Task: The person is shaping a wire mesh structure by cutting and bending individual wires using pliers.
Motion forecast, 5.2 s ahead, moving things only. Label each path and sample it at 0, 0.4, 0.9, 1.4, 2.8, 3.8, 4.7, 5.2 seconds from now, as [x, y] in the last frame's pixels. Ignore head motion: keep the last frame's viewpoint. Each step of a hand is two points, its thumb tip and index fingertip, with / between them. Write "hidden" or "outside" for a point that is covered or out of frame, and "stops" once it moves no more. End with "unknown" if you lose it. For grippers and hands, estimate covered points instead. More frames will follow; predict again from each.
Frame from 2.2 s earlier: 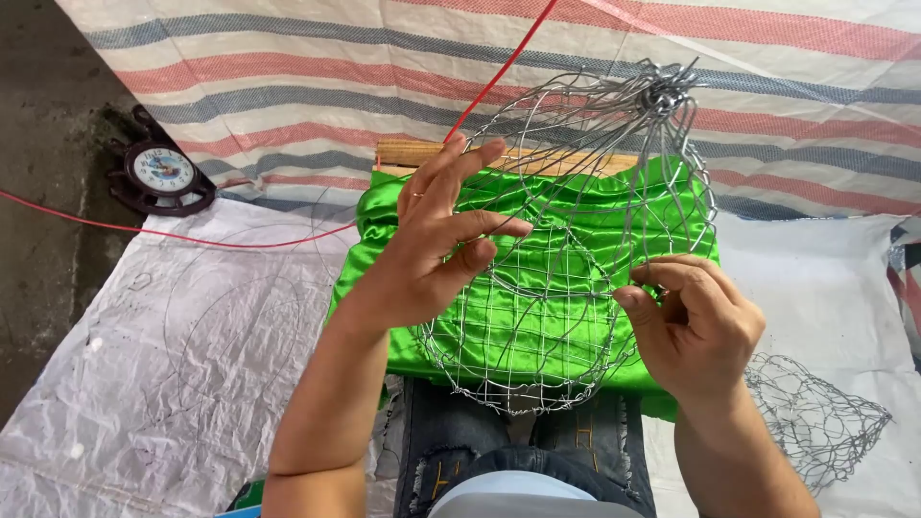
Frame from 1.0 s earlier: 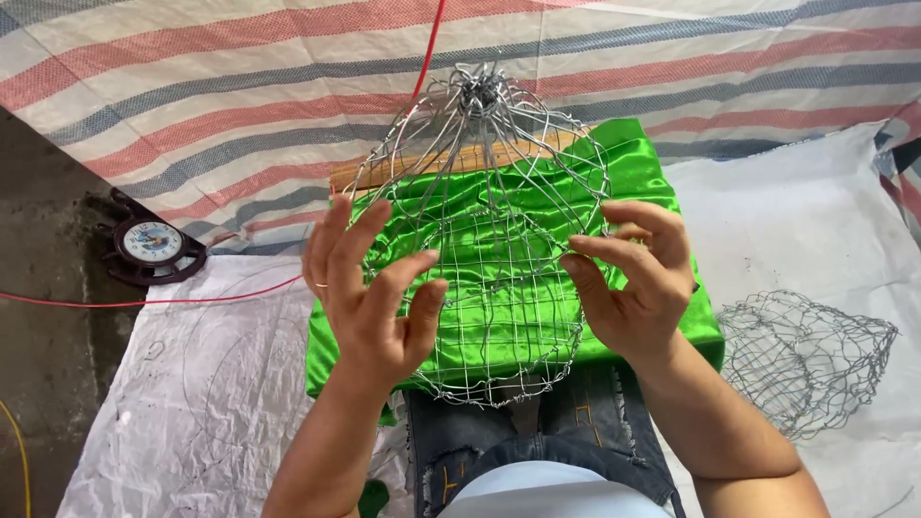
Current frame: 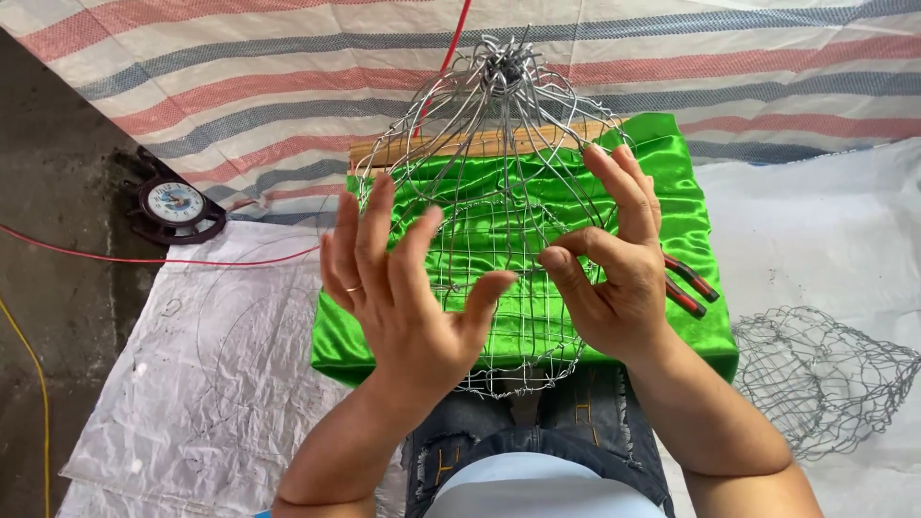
left hand: [519, 271]/[433, 208] [514, 238]/[472, 184] [483, 232]/[482, 216] [491, 243]/[491, 218] [419, 210]/[427, 200] [424, 283]/[402, 286] [442, 267]/[445, 271] [452, 267]/[466, 264]
right hand: [538, 255]/[546, 260] [542, 252]/[549, 259] [541, 256]/[546, 261] [541, 255]/[547, 261] [554, 250]/[559, 260] [468, 301]/[478, 274] [451, 296]/[465, 257] [480, 267]/[484, 266]

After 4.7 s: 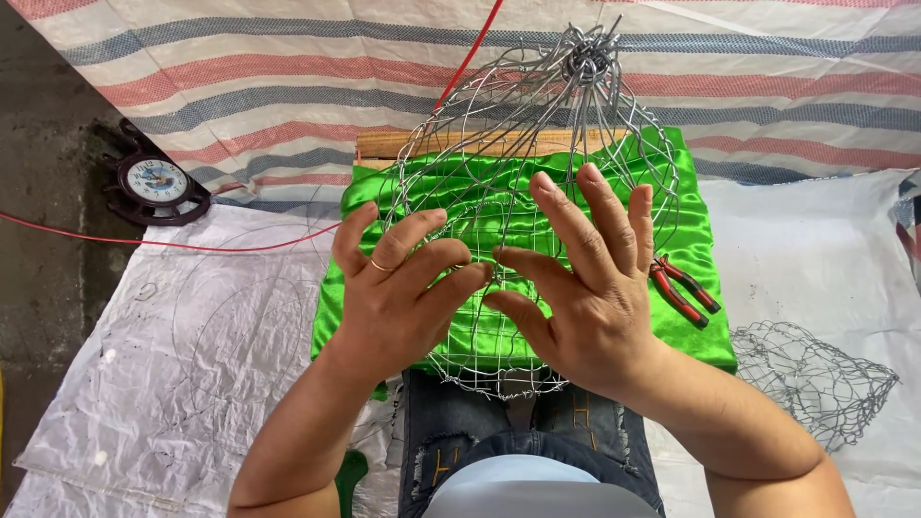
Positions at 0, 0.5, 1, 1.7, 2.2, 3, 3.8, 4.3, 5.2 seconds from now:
left hand: [472, 261]/[477, 264] [487, 261]/[503, 259] [481, 261]/[497, 261] [482, 264]/[492, 257] [482, 262]/[492, 254] [483, 276]/[493, 262] [452, 282]/[421, 271] [460, 276]/[450, 273] [484, 275]/[471, 298]
right hand: [482, 291]/[498, 251] [513, 263]/[519, 262] [514, 264]/[507, 268] [515, 276]/[503, 270] [520, 268]/[510, 277] [501, 273]/[507, 278] [509, 285]/[516, 270] [503, 271]/[512, 267] [503, 278]/[506, 272]

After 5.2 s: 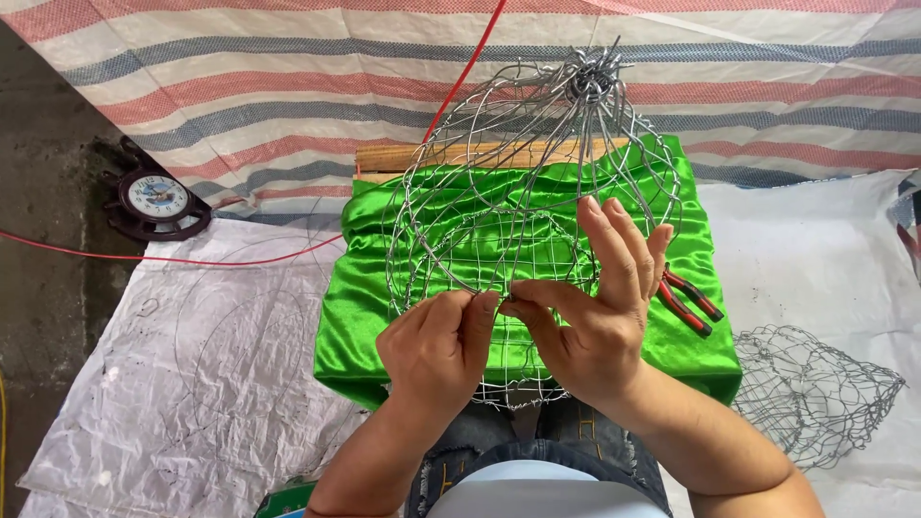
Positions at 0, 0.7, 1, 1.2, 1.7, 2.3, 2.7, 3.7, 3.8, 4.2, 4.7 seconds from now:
left hand: [487, 290]/[474, 312] [475, 255]/[454, 226] [489, 204]/[514, 152] [487, 211]/[520, 169] [526, 215]/[515, 208] [522, 219]/[509, 213] [521, 210]/[505, 211] [540, 278]/[522, 237] [537, 273]/[521, 231] [542, 273]/[531, 219] [573, 280]/[525, 228]
right hand: [506, 293]/[508, 287] [511, 293]/[527, 271] [504, 271]/[521, 251] [505, 273]/[519, 262] [521, 274]/[538, 285] [513, 227]/[547, 236] [547, 228]/[573, 252] [554, 294]/[578, 269] [546, 286]/[568, 265] [535, 281]/[543, 257] [599, 249]/[606, 244]

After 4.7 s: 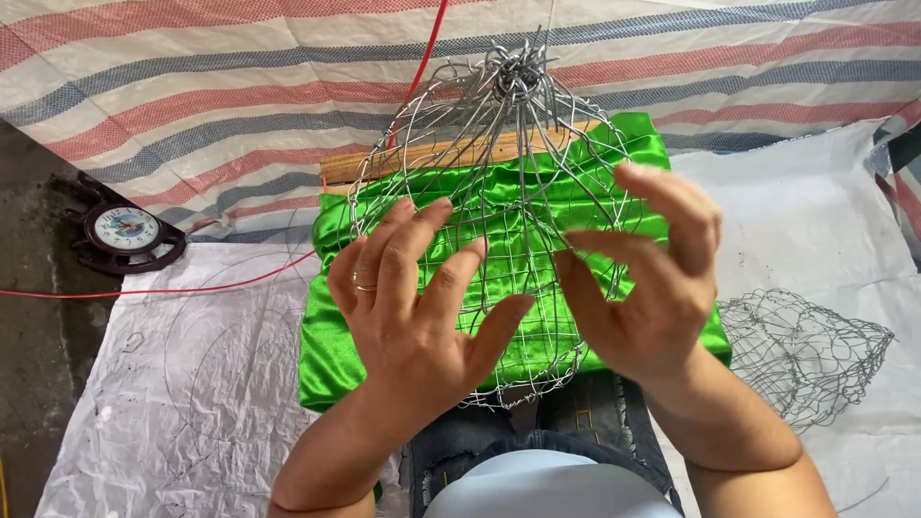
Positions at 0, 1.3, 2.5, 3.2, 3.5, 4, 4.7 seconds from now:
large silver wire mesh cage: [495, 223] [480, 224] [478, 216] [474, 223] [468, 219] stops
red and black pliers: [662, 289] [662, 289] [662, 289] [662, 289] [662, 289] [662, 289] [670, 251]
left hand: [534, 292]/[481, 241] [485, 232]/[478, 198] [466, 228]/[470, 202] [458, 379]/[401, 366] [469, 367]/[408, 335] [477, 416]/[436, 407] [579, 359]/[565, 329]
right hand: [559, 253]/[565, 248] [531, 224]/[541, 219] [556, 233]/[535, 209] [577, 342]/[589, 329] [564, 332]/[578, 323] [645, 292]/[658, 286] [673, 270]/[668, 256]

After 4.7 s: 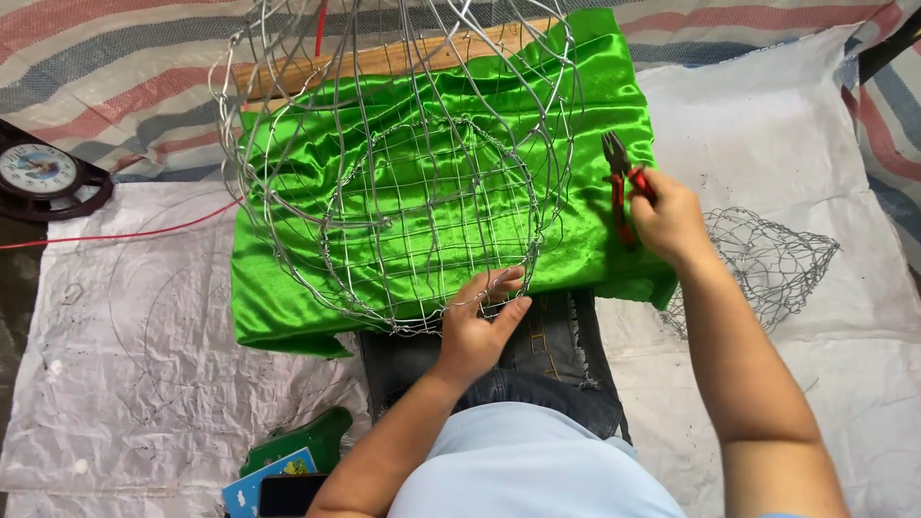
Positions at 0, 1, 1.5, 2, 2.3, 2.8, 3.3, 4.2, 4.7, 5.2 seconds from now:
large silver wire mesh cage: [403, 147] [367, 139] [380, 144] [380, 146] [379, 144] [381, 146] [384, 147] [377, 144] [374, 146] [420, 124]
red and black pliers: [625, 178] [568, 272] [534, 267] [537, 266] [537, 268] [537, 272] [538, 279] [591, 285] [588, 267] [641, 247]
left hand: [532, 300]/[518, 269] [491, 258]/[483, 274] [497, 266]/[496, 287] [488, 259]/[492, 299] [485, 257]/[490, 303] [489, 260]/[492, 307] [491, 265]/[494, 312] [503, 270]/[496, 254] [501, 271]/[497, 261] [495, 304]/[498, 302]
right hand: [638, 202]/[634, 188] [573, 291]/[547, 240] [549, 291]/[515, 237] [555, 288]/[516, 238] [552, 286]/[515, 240] [544, 290]/[512, 242] [539, 305]/[512, 259] [574, 314]/[560, 259] [559, 291]/[552, 234] [602, 258]/[603, 189]

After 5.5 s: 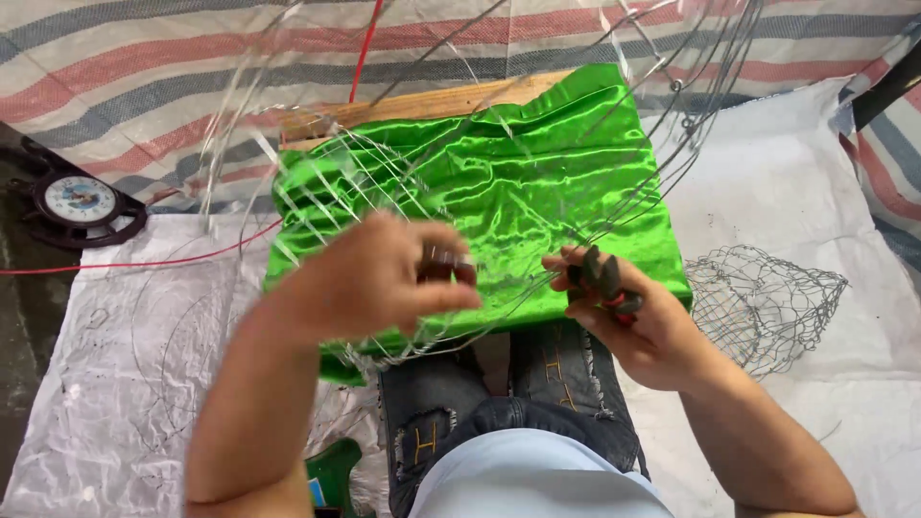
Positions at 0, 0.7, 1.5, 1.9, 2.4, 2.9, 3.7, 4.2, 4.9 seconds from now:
large silver wire mesh cage: [468, 151] [568, 139] [601, 137] [599, 136] [601, 138] stops
red and black pliers: [610, 291] [615, 298] [704, 225] [694, 227] [689, 232] [684, 239] [680, 247] [674, 251] [669, 254]
left hand: [465, 301]/[449, 301] [541, 185]/[555, 168] [580, 183]/[572, 198] [576, 186]/[568, 200] [580, 192]/[571, 208] [582, 193]/[569, 213] [576, 190]/[565, 212] [571, 194]/[561, 212] [580, 200]/[570, 216]
right hand: [574, 311]/[567, 253] [595, 326]/[581, 274] [717, 262]/[699, 174] [707, 256]/[688, 176] [706, 263]/[690, 184] [696, 259]/[689, 181] [686, 257]/[673, 180] [681, 255]/[687, 181] [687, 263]/[693, 254]

